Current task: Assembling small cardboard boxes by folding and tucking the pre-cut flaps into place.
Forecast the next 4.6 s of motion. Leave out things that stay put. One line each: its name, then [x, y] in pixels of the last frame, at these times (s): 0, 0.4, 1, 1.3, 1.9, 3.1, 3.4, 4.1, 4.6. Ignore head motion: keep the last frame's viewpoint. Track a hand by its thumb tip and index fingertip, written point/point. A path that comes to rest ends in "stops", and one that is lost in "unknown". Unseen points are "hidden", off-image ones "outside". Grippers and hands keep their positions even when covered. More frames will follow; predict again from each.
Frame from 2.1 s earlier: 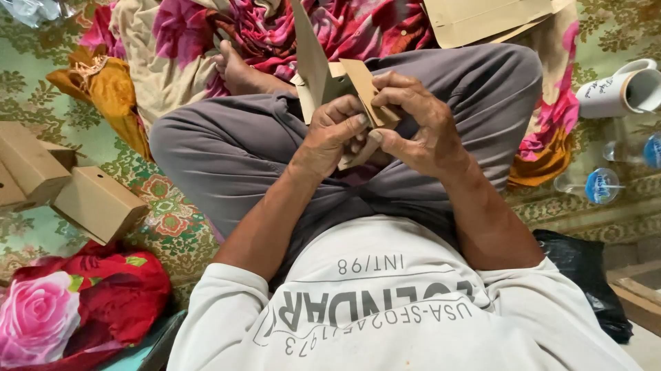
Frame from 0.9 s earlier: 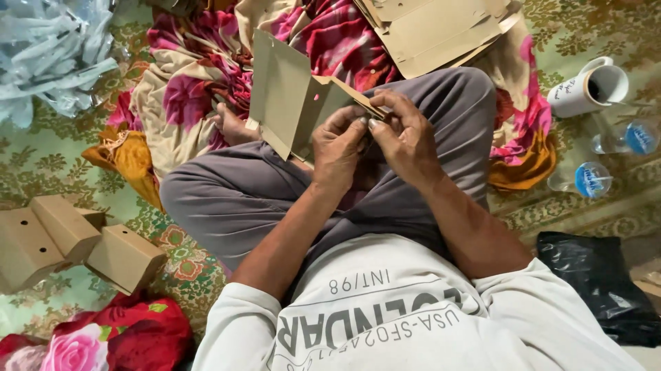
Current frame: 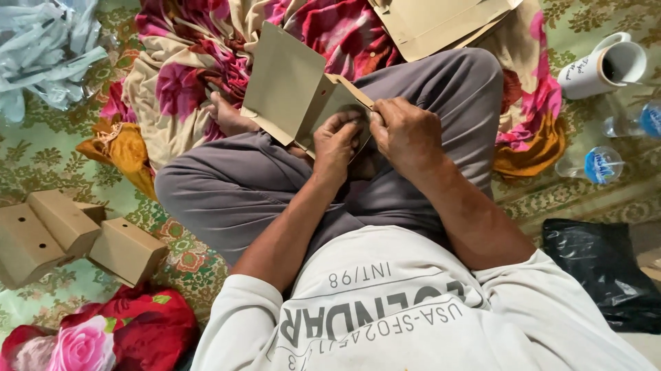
left hand: [359, 122]/[359, 115] [367, 121]/[368, 117] [351, 109]/[360, 115] [350, 108]/[354, 111] [351, 116]/[349, 123] [320, 104]/[325, 113] [310, 102]/[320, 115] [345, 115]/[350, 115] [347, 117]/[354, 123]
right hand: [374, 114]/[379, 115] [370, 110]/[375, 114] [377, 116]/[380, 119] [372, 129]/[376, 135] [348, 142]/[358, 136] [345, 145]/[346, 111] [345, 146]/[343, 115] [358, 125]/[361, 111] [370, 111]/[369, 106]

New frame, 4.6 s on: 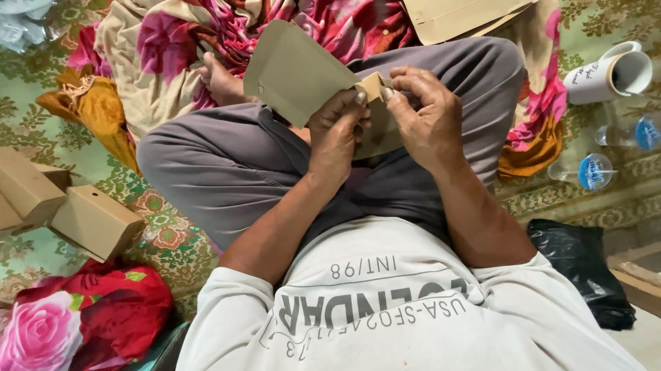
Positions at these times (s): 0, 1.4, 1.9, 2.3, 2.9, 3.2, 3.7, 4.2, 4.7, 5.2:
small brown cardboard box with lid: [326, 89] [329, 99] [326, 105] [326, 105] [324, 107] [323, 108] [325, 108] [323, 105] [334, 119] [337, 117]
left hand: [361, 96]/[367, 104] [364, 116]/[365, 118] [360, 114]/[363, 120] [359, 116]/[362, 121] [354, 114]/[360, 124] [355, 113]/[361, 123] [360, 116]/[364, 120] [362, 114]/[364, 118] [360, 119]/[357, 120] [367, 128]/[366, 126]
right hand: [389, 92]/[388, 87] [388, 99]/[385, 94] [382, 100]/[379, 97] [377, 101]/[376, 96] [370, 103]/[371, 97] [373, 104]/[373, 98] [373, 103]/[374, 95] [373, 103]/[373, 96] [372, 103]/[365, 94] [362, 121]/[356, 107]

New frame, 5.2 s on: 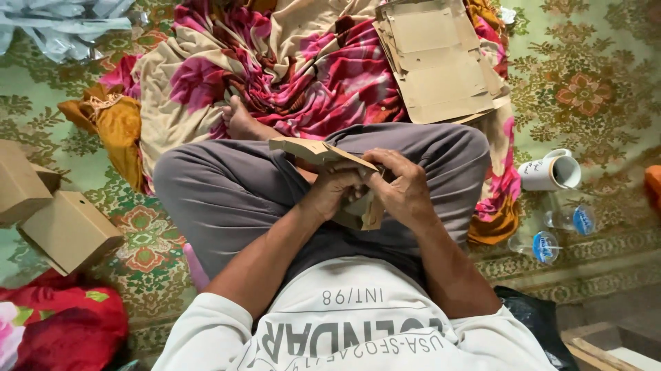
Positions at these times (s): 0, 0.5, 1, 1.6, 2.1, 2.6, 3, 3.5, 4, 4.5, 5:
small brown cardboard box with lid: [343, 165] [346, 152] [341, 149] [343, 148] [343, 148] [343, 150] [341, 149] [340, 151] [344, 151] [323, 126] [343, 153]
left hand: [366, 179]/[365, 177] [367, 172]/[367, 172] [356, 160]/[353, 165] [356, 163]/[356, 162] [356, 156]/[357, 164] [357, 157]/[354, 163] [361, 163]/[360, 163] [368, 163]/[367, 161] [364, 157]/[369, 165] [346, 172]/[333, 198] [345, 190]/[346, 196]
right hand: [365, 171]/[362, 158] [371, 161]/[362, 155] [382, 148]/[370, 150] [367, 155]/[363, 149] [370, 155]/[366, 149] [366, 153]/[361, 148] [365, 154]/[361, 148] [359, 160]/[360, 154] [368, 153]/[363, 152] [401, 137]/[385, 141] [429, 131]/[409, 135]

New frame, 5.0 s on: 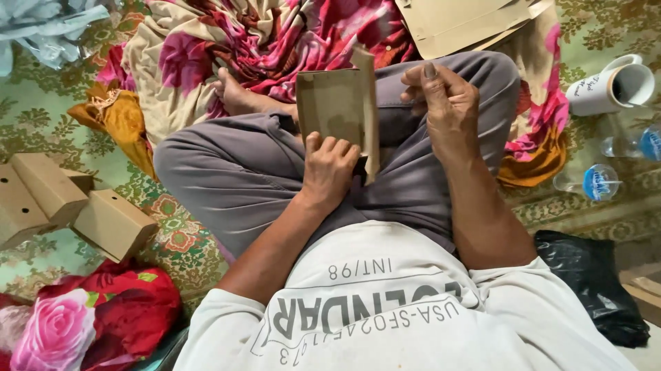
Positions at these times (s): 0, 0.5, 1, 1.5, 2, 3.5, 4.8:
small brown cardboard box with lid: [341, 111] [369, 126] [370, 127] [368, 128] [367, 123] [363, 103] [332, 90]
left hand: [348, 152]/[351, 158] [347, 161]/[350, 166] [363, 155]/[357, 140] [319, 119]/[294, 89] [308, 117]/[288, 92] [344, 138]/[282, 104] [341, 141]/[343, 134]
right hand: [427, 69]/[407, 78] [445, 66]/[419, 73] [423, 88]/[413, 78] [419, 87]/[414, 77] [429, 85]/[423, 76] [411, 132]/[395, 122] [344, 152]/[339, 134]

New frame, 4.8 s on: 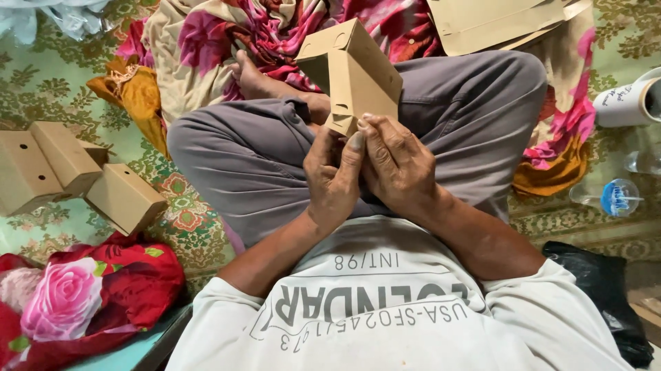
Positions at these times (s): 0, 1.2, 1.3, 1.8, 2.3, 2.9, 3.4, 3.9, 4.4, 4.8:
small brown cardboard box with lid: [353, 78] [376, 107] [376, 108] [376, 111] [389, 120] [378, 91] [341, 67] [364, 78] [366, 84] [365, 86]
left hand: [357, 132]/[360, 125] [379, 154]/[381, 153] [377, 153]/[380, 152] [391, 153]/[392, 151] [420, 158]/[420, 156] [395, 150]/[392, 147] [369, 143]/[368, 137] [376, 161]/[380, 147] [368, 155]/[373, 156] [370, 159]/[375, 157]
right hand: [359, 144]/[356, 124] [399, 125]/[385, 113] [398, 125]/[379, 124] [404, 127]/[403, 127] [442, 128]/[433, 127] [407, 113]/[399, 103] [382, 127]/[377, 106] [390, 144]/[392, 123] [389, 147]/[385, 127] [387, 149]/[382, 129]

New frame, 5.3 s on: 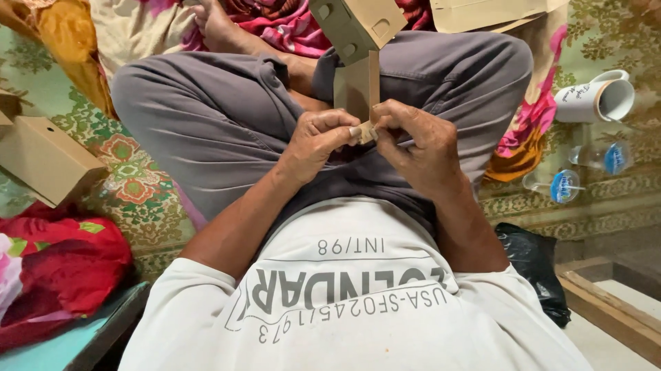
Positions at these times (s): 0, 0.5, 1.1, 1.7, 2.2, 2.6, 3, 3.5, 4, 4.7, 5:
small brown cardboard box with lid: [359, 47] [364, 51] [360, 52] [361, 46] [350, 47] [352, 44] [360, 45] [373, 24] [380, 19] [366, 53] [369, 81]
left hand: [359, 132]/[366, 129] [358, 135]/[365, 130] [357, 134]/[365, 130] [358, 134]/[365, 131] [353, 134]/[362, 127] [357, 131]/[364, 127] [357, 133]/[364, 130] [380, 113]/[386, 110] [392, 110]/[394, 104] [359, 130]/[366, 125] [353, 131]/[361, 131]
right hand: [378, 126]/[372, 110] [381, 125]/[372, 111] [375, 126]/[366, 114] [367, 128]/[364, 124] [372, 128]/[363, 123] [374, 125]/[365, 121] [377, 124]/[365, 118] [406, 107]/[396, 97] [420, 103]/[419, 84] [396, 109]/[389, 95] [386, 114]/[373, 97]

